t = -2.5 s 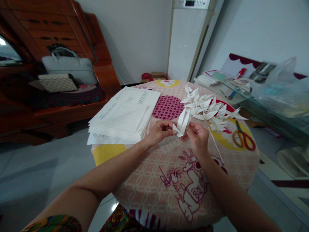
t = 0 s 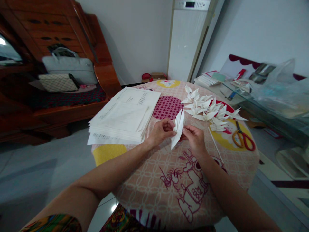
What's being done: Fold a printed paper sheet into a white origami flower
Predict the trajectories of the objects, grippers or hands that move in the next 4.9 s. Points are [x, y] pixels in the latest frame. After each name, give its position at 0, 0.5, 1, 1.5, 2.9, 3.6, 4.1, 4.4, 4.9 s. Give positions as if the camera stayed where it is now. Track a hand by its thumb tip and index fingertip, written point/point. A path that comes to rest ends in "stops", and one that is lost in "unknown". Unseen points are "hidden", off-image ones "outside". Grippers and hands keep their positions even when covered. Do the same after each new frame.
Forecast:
white folded paper origami flower: [178, 129] [178, 128] [179, 129] [177, 127] [176, 125] [173, 122] [171, 126] [174, 126] [176, 128]
left hand: [178, 135]/[174, 128] [178, 134]/[173, 125] [179, 132]/[176, 123] [178, 131]/[173, 123] [177, 125]/[178, 134] [177, 126]/[175, 129] [177, 129]/[174, 127] [179, 131]/[176, 128] [180, 133]/[178, 127]
right hand: [181, 129]/[180, 130] [181, 129]/[178, 129] [180, 130]/[179, 131] [183, 127]/[179, 132] [179, 132]/[181, 128] [181, 133]/[177, 134] [174, 135]/[177, 132] [175, 133]/[178, 136] [178, 131]/[179, 134]

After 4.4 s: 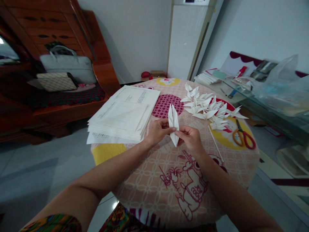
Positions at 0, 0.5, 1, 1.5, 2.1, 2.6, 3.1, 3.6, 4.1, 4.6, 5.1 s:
right hand: [174, 132]/[177, 135] [177, 130]/[178, 133] [180, 127]/[178, 132] [179, 128]/[177, 131] [179, 130]/[178, 133] [178, 131]/[179, 133] [178, 132]/[179, 133] [180, 131]/[180, 134] [180, 131]/[180, 130] stops

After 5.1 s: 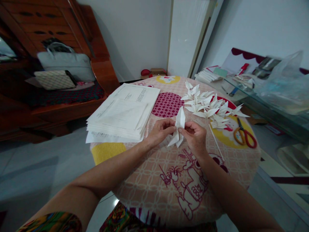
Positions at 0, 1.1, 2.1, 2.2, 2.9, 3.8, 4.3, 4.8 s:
white folded paper origami flower: [179, 127] [180, 129] [177, 127] [177, 128] [178, 131] [183, 127] [186, 125] [187, 125]
left hand: [179, 129]/[177, 129] [183, 132]/[178, 130] [179, 125]/[175, 125] [181, 126]/[176, 124] [182, 133]/[179, 123] [181, 137]/[179, 125] stops
right hand: [179, 129]/[181, 128] [179, 128]/[181, 129] [179, 129]/[183, 129] [179, 129]/[184, 129] [178, 129]/[179, 132] [183, 124]/[185, 129] [186, 123]/[188, 128] [187, 123]/[189, 127]

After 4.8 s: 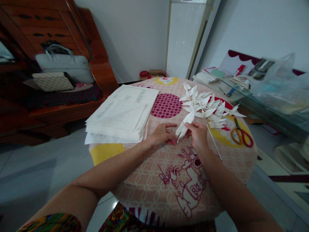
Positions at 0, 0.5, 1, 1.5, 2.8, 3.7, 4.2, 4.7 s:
left hand: [178, 139]/[177, 127] [177, 138]/[178, 128] [176, 141]/[179, 129] [176, 141]/[179, 129] [179, 139]/[177, 142] [180, 139]/[178, 141] stops

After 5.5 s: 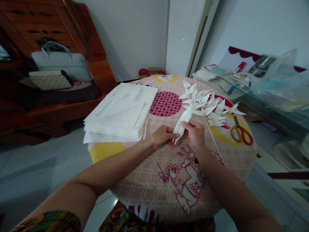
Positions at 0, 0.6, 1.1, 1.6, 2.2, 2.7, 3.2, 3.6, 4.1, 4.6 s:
white folded paper origami flower: [183, 123] [188, 121] [191, 119] [191, 120] [178, 128] [176, 130] [175, 126] stops
left hand: [183, 136]/[182, 139] [183, 134]/[179, 138] [181, 136]/[180, 135] [183, 138]/[179, 138] [180, 129]/[174, 132] [179, 129]/[173, 133] [176, 127]/[172, 123] [175, 128]/[171, 120] [175, 129]/[170, 123] [177, 128]/[173, 126]
right hand: [182, 122]/[183, 127] [187, 119]/[188, 125] [192, 118]/[193, 123] [191, 118]/[192, 123] [178, 125]/[180, 131] [177, 125]/[179, 132] [178, 128]/[178, 125] [179, 127]/[179, 124] [179, 126]/[182, 124] [178, 127]/[178, 126]

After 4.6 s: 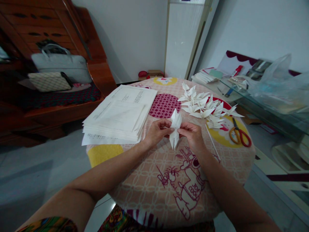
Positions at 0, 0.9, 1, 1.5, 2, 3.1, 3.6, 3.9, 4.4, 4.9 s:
left hand: [176, 130]/[172, 128] [175, 129]/[172, 129] [175, 129]/[171, 128] [173, 129]/[167, 126] [172, 129]/[169, 127] [170, 127]/[171, 125] [173, 129]/[170, 125] [172, 129]/[167, 122] [172, 130]/[168, 124] [174, 130]/[169, 122]
right hand: [177, 130]/[177, 128] [179, 131]/[176, 130] [178, 131]/[176, 130] [176, 128]/[176, 129] [175, 131]/[176, 132] [173, 131]/[175, 133] [174, 132]/[176, 134] [173, 130]/[175, 129] [173, 130]/[172, 132] [174, 131]/[176, 133]

